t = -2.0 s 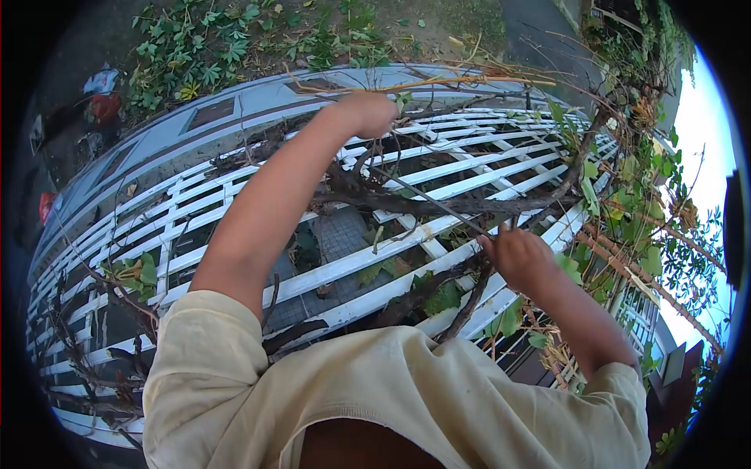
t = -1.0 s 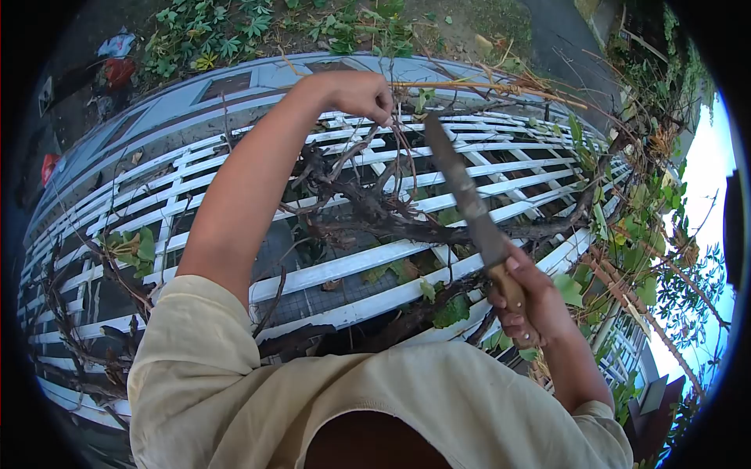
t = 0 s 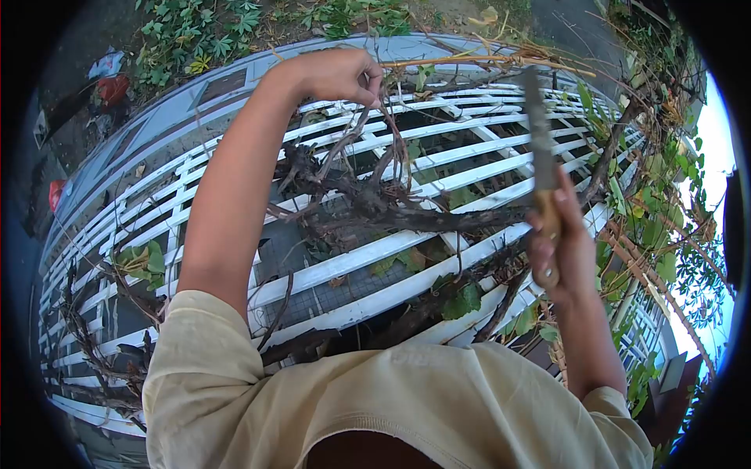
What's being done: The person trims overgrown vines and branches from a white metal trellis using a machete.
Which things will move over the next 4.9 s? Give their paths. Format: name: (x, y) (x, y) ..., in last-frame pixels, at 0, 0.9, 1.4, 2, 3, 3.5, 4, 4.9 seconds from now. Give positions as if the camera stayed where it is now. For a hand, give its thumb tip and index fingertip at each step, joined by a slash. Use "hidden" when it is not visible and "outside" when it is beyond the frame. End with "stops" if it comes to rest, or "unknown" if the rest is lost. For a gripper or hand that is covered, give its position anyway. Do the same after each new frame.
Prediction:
machete with wooden handle: (542, 170) (556, 188) (544, 193) (471, 59) (537, 46) (535, 39) (466, 80) (362, 200)
short thin reddish twig: (399, 138) (433, 152) (519, 23) hidden hidden hidden hidden hidden
left hand: (375, 105)/(365, 100) (439, 118)/(434, 104) outside (397, 82)/(368, 77) (375, 386)/(361, 346) (380, 391)/(367, 346) (376, 389)/(359, 348) (317, 313)/(302, 298)
right hand: (561, 192)/(557, 168) (572, 206)/(567, 185) (559, 227)/(557, 202) (502, 154)/(498, 121) (513, 215)/(481, 194) (532, 215)/(483, 209) (487, 160)/(437, 151) (405, 212)/(374, 242)

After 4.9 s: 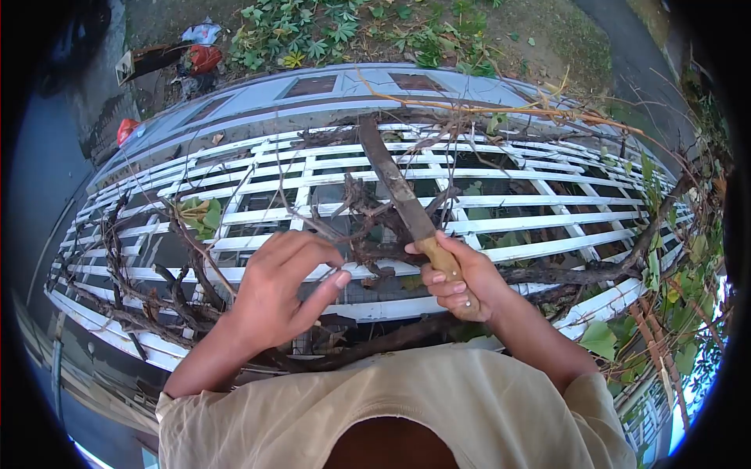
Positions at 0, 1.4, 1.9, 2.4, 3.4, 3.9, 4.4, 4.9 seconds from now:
machete with wooden handle: (408, 211) (504, 191) (439, 165) (440, 148) (506, 226) (513, 250) (515, 213) (524, 202)
long orange vine cane: (487, 109) (487, 109) (559, 102) (535, 73) (531, 110) stops
left hand: (342, 279)/(334, 263) (427, 114)/(433, 126) (493, 113)/(485, 123) (447, 56)/(430, 55) (411, 288)/(430, 233) unknown
right hand: (441, 229)/(409, 249) (562, 243)/(565, 228) (521, 216)/(544, 211) (482, 184)/(497, 187) (541, 247)/(548, 263) (561, 277)/(574, 298) (565, 248)/(572, 274) (568, 234)/(576, 263)

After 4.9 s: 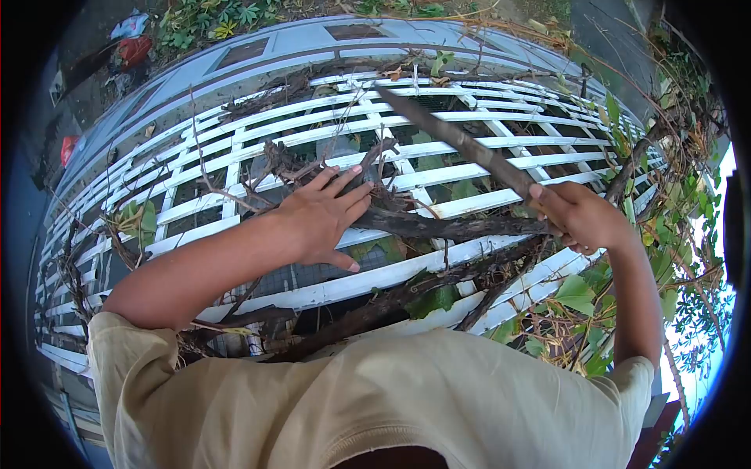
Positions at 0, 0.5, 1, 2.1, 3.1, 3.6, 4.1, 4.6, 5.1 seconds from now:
machete with wooden handle: (475, 150) (510, 101) (505, 161) (462, 208) (483, 180) (418, 83) (99, 149) (84, 185) (118, 228)
long brown vine branch: (120, 246) (120, 246) (120, 246) (120, 246) (87, 161) (56, 155) (64, 181) (81, 325) (86, 333)
left hand: (354, 265)/(365, 196) (372, 305)/(389, 247) (278, 384)/(264, 366) (293, 400)/(272, 389) (48, 163)/(56, 190) unknown
right hand: (535, 189)/(546, 220) (527, 152)/(490, 168) (513, 192)/(510, 195) (471, 225)/(480, 209) (480, 196)/(488, 187) (463, 169)/(456, 184) (98, 157)/(111, 160) (95, 185)/(109, 187) (129, 234)/(148, 233)

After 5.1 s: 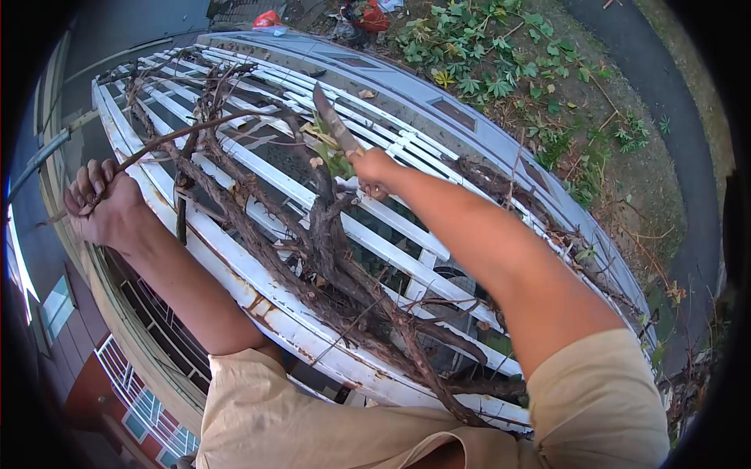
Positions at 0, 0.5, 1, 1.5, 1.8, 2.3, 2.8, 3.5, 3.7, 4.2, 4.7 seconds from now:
machete with wooden handle: (340, 135) (357, 96) (384, 40) (355, 75) (399, 113) (405, 127) (504, 85) (628, 106) (636, 125) (604, 213) (614, 211)
long brown vine branch: (158, 142) (171, 149) (177, 140) (161, 90) outside hidden hidden hidden hidden hidden hidden
leafy vine sprig with woody stub: (329, 150) (329, 150) (329, 150) (329, 150) (329, 150) (329, 150) (329, 150) (329, 150) (327, 133) outside (423, 45)
left hand: (70, 184)/(82, 205) (70, 201)/(81, 217) (65, 184)/(79, 198) (55, 215)/(70, 206) (192, 70)/(198, 72) (169, 76)/(178, 84) (160, 77)/(176, 74) (329, 114)/(326, 100) (324, 133)/(341, 108) outside (474, 11)/outside
right hand: (345, 152)/(358, 173) (363, 123)/(371, 144) (373, 67)/(379, 78) (374, 117)/(386, 128) (414, 149)/(427, 166) (424, 123)/(435, 138) (507, 103)/(512, 100) (636, 143)/(637, 142) (643, 184)/(635, 188) (597, 263)/(582, 262) (606, 265)/(591, 264)

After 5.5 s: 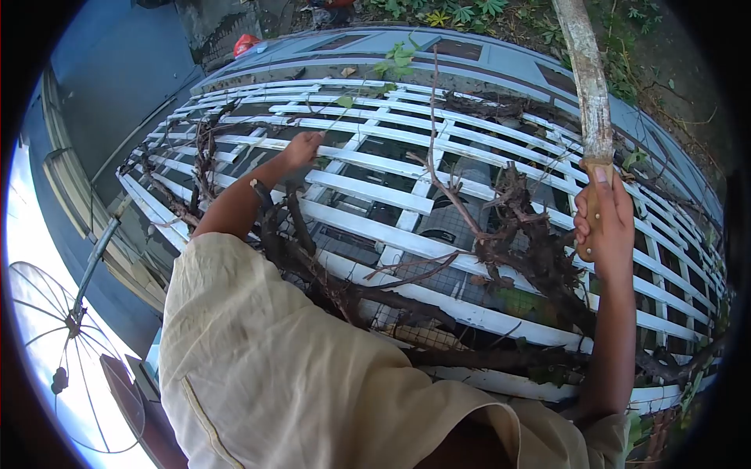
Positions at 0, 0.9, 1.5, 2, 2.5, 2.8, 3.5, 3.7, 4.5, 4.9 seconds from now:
machete with wooden handle: (593, 106) (584, 104) (586, 90) (647, 136) (678, 372) (660, 356) (654, 400) (647, 408) (638, 405) (640, 412)
left hand: (312, 129)/(307, 139) (311, 164)/(320, 163) (207, 13)/(201, 8) (420, 388)/(440, 351) (419, 396)/(418, 357) (420, 384)/(415, 348) (416, 329)/(404, 289) (423, 317)/(412, 277) (402, 307)/(399, 266) (399, 305)/(400, 265)
right hand: (600, 170)/(583, 168) (594, 171)/(576, 168) (598, 168)/(580, 164) (635, 168)/(617, 165) (666, 383)/(676, 367) (616, 394)/(636, 384) (616, 403)/(626, 400) (615, 401)/(624, 397) (611, 396)/(617, 391) (614, 397)/(617, 391)

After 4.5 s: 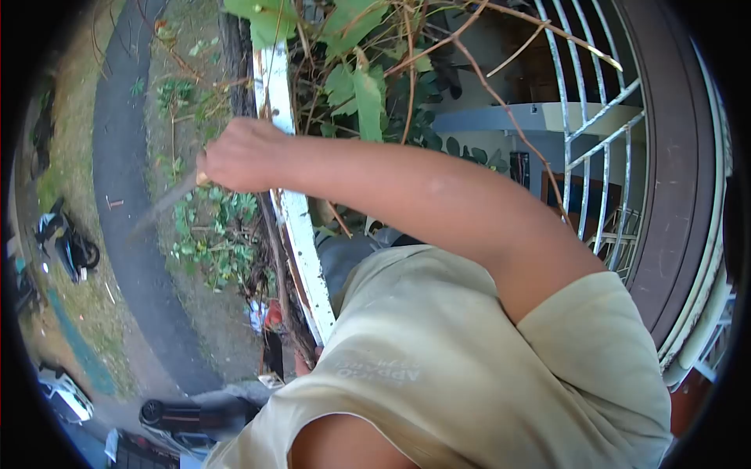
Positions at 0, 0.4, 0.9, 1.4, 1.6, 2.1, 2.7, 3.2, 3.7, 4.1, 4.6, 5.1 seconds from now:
machete with wooden handle: (176, 197) (169, 197) (170, 219) (192, 225) (191, 235) (190, 243) (193, 249) (203, 240) (194, 239) (131, 184) hidden hidden
left hand: (301, 350)/(289, 348) (305, 350)/(289, 347) (299, 342)/(279, 337) (352, 354)/(297, 360) (359, 356)/(321, 351) (321, 328)/(281, 313) (237, 308)/(259, 282) (280, 310)/(290, 277) (268, 291)/(282, 247) (273, 293)/(282, 251) (238, 287)/(280, 254) (250, 281)/(284, 255)
right hand: (224, 176)/(224, 164) (221, 174)/(223, 165) (224, 178)/(223, 169) (232, 193)/(238, 180) (235, 198)/(233, 184) (235, 197)/(237, 188) (238, 216)/(231, 198) (243, 201)/(237, 201) (239, 203)/(233, 192) (122, 222)/(113, 151) unknown

